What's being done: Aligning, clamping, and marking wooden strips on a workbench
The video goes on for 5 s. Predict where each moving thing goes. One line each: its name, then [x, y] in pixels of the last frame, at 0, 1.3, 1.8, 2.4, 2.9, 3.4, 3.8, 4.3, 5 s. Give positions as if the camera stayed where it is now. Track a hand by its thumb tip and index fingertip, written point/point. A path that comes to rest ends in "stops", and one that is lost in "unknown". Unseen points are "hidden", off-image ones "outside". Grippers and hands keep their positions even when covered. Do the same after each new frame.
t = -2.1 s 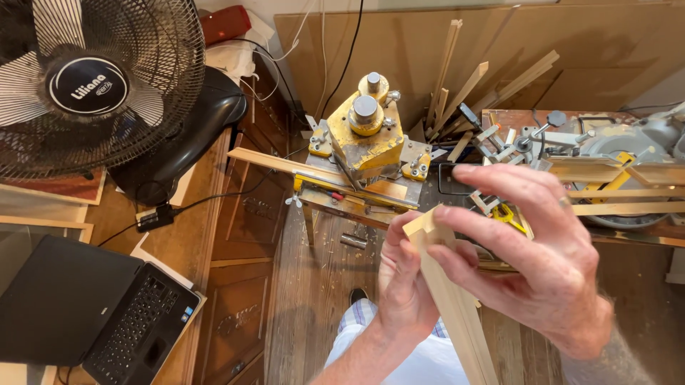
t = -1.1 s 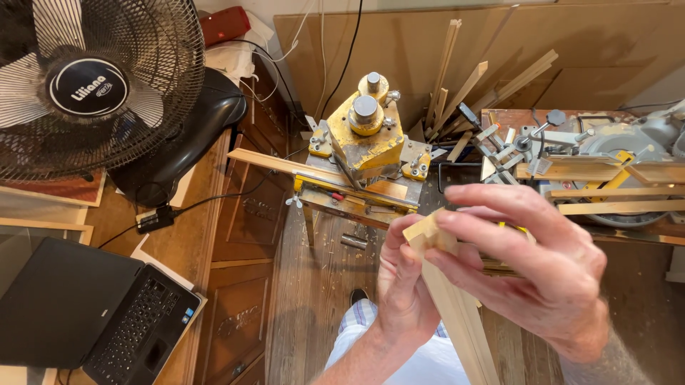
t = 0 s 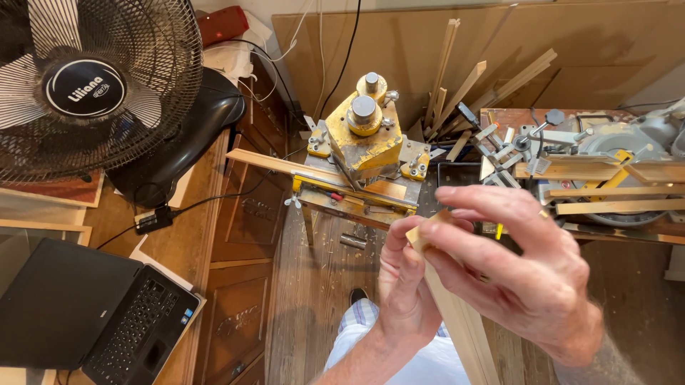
pair of light wooden molding strips: [458, 308] [464, 232] [487, 260] [486, 291] [477, 286] [473, 294] [472, 295] [465, 296] [462, 294]
yellow spring clamp: [500, 229] [507, 220] [596, 181] [569, 107] [558, 204] [533, 255] [536, 255] [593, 241] [589, 244]
left hand: [410, 256]/[420, 227] [423, 196]/[423, 187] [450, 203]/[456, 189] [448, 209]/[461, 191] [451, 206]/[461, 180] [461, 213]/[462, 186] [458, 225]/[461, 198] [438, 227]/[448, 198] [425, 228]/[435, 202]
right hand: [431, 252]/[429, 228] [498, 240]/[522, 227] [660, 171]/[626, 140] [631, 13]/[568, 17] [651, 136]/[533, 145] [474, 199]/[474, 177] [478, 215]/[481, 195] [600, 145]/[600, 147] [626, 231]/[574, 248]

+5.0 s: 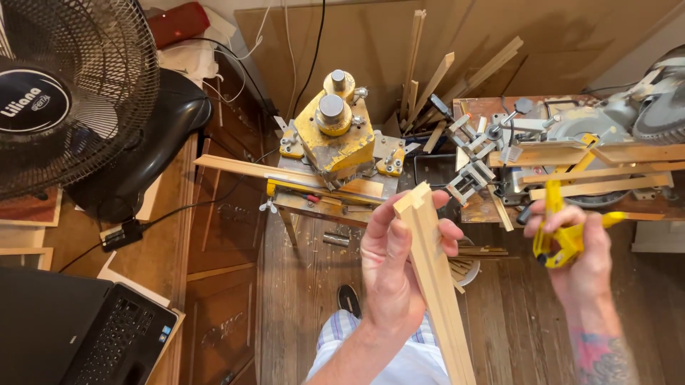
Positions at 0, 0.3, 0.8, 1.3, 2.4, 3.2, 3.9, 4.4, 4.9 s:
yellow spring clamp: [563, 230] [513, 205] [479, 205] [483, 208] [487, 220] [479, 219] [480, 220] [480, 222] [477, 208]
left hand: [400, 228]/[410, 200] [402, 238]/[407, 210] [404, 254]/[413, 244] [406, 258]/[413, 249] [399, 262]/[410, 252] [393, 262]/[405, 251] [396, 263]/[405, 251] [397, 266]/[407, 250] [403, 260]/[413, 250]
right hand: [597, 214]/[550, 234] [456, 227]/[449, 176] [423, 239]/[419, 235] [426, 241]/[425, 239] [423, 248]/[417, 238] [419, 250]/[415, 245] [420, 250]/[411, 238] [421, 252]/[414, 240] [424, 231]/[423, 235]

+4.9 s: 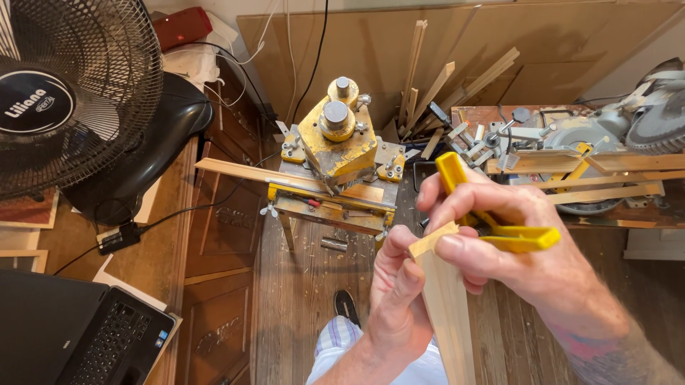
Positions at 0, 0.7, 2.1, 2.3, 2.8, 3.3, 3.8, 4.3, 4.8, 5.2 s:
pair of light wooden molding strips: [449, 312] [449, 310] [465, 317] [465, 317] [466, 319] [455, 318] [379, 280] [320, 276] [319, 285] [322, 288]
yellow spring clamp: [487, 219] [564, 162] [478, 191] [477, 198] [476, 202] [461, 173] [275, 103] [171, 143] [131, 174] [122, 194]
left hand: [413, 269]/[421, 259] [413, 245]/[415, 229] [441, 242]/[444, 196] [443, 241]/[445, 194] [445, 245]/[449, 198] [427, 231]/[436, 190] [268, 151]/[291, 109] [168, 183]/[196, 136] [147, 212]/[168, 171] [144, 234]/[171, 195]
right hand: [436, 241]/[433, 244] outside/[491, 59] [473, 98]/[433, 100] [474, 121]/[433, 112] [486, 144]/[427, 117] [612, 170]/[435, 46] [422, 339]/[412, 311] [401, 337]/[402, 318] [402, 341]/[399, 327] [404, 329]/[401, 316]

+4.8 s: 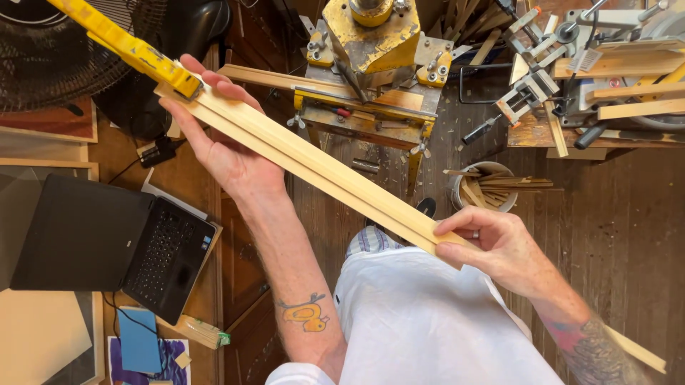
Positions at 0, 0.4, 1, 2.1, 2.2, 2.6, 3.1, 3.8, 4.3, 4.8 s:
pair of light wooden molding strips: [353, 190] [355, 194] [399, 203] [415, 212] [415, 212] [413, 212] [418, 225] [409, 225] [395, 215] [380, 214]
yellow spring clamp: [139, 53] [135, 80] [207, 122] [188, 149] [190, 144] [189, 154] [192, 192] [133, 222] [164, 213] [141, 222]
left hand: [166, 104]/[183, 60] [166, 128]/[190, 89] [429, 218]/[431, 210] [426, 224]/[431, 213] [427, 215]/[431, 209] [421, 213]/[419, 210] [435, 239]/[436, 225] [428, 231]/[464, 224] [449, 228]/[460, 211] [470, 214]/[477, 209]
right hand: [439, 251]/[437, 237] [442, 240]/[439, 228] [445, 226]/[436, 212] [470, 240]/[458, 218] [469, 238]/[457, 218] [467, 232]/[456, 217] [459, 245]/[449, 228] [484, 252]/[483, 225] [477, 234]/[471, 213] [498, 229]/[496, 213]

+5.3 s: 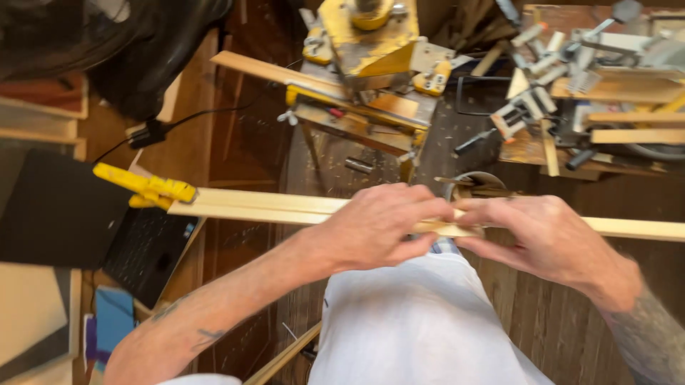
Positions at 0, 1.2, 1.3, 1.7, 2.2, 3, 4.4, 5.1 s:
pair of light wooden molding strips: [391, 217] [304, 241] [299, 239] [289, 241] [292, 242] [312, 211] [314, 207] [322, 208]
yellow spring clamp: [150, 189] [112, 205] [107, 198] [96, 187] [90, 199] [85, 163] [65, 149] [68, 152]
red and black pen: [332, 110] [332, 110] [329, 111] [318, 113] [301, 117] [414, 251] stops
left hand: [432, 240]/[449, 222] [318, 251]/[327, 245] [311, 248]/[322, 243] [299, 253]/[309, 248] [300, 254]/[313, 246] [301, 224]/[320, 211] [313, 221]/[333, 205] [318, 224]/[337, 206]
right hand: [463, 248]/[468, 225] [343, 119]/[344, 117] [343, 118]/[343, 117] [342, 119]/[344, 116] [299, 112]/[301, 112] [392, 235]/[393, 226] stops

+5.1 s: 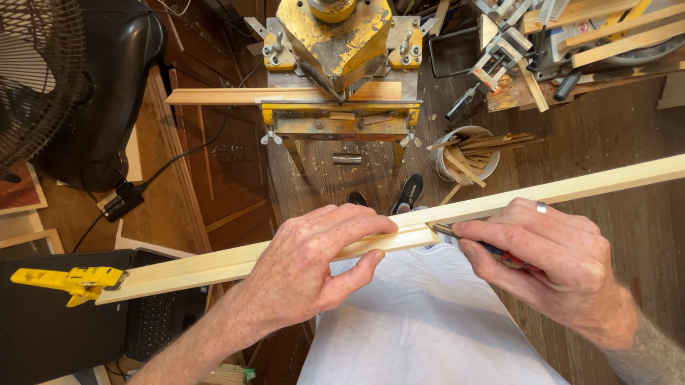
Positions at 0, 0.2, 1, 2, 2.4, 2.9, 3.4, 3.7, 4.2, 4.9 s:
pair of light wooden molding strips: [375, 235] [377, 236] [384, 236] [378, 228] [402, 228] [397, 241] [386, 242] [380, 250] [356, 246] [448, 246]
yellow spring clamp: [75, 281] [79, 281] [75, 274] [68, 273] [106, 216] [133, 202] [136, 252] [134, 246] [121, 233] [310, 139]
red and black pen: [490, 248] [493, 250] [527, 254] [547, 261] [510, 220] [441, 147] [345, 120] [314, 122] [316, 115] hidden
left hand: [377, 254]/[391, 227] [378, 253]/[393, 229] [381, 256]/[396, 233] [374, 247]/[388, 224] [403, 246]/[418, 229] [429, 261]/[428, 249] [408, 253]/[408, 244] [402, 260]/[403, 246] [385, 261]/[386, 251] [490, 286]/[491, 282]
right hand: [461, 238]/[458, 227] [465, 240]/[460, 228] [502, 253]/[496, 236] [534, 272]/[513, 246] [498, 229]/[485, 212] [438, 154]/[428, 142] [350, 135]/[349, 126] [326, 125]/[321, 123] [317, 149]/[315, 146] [251, 74]/[255, 135]

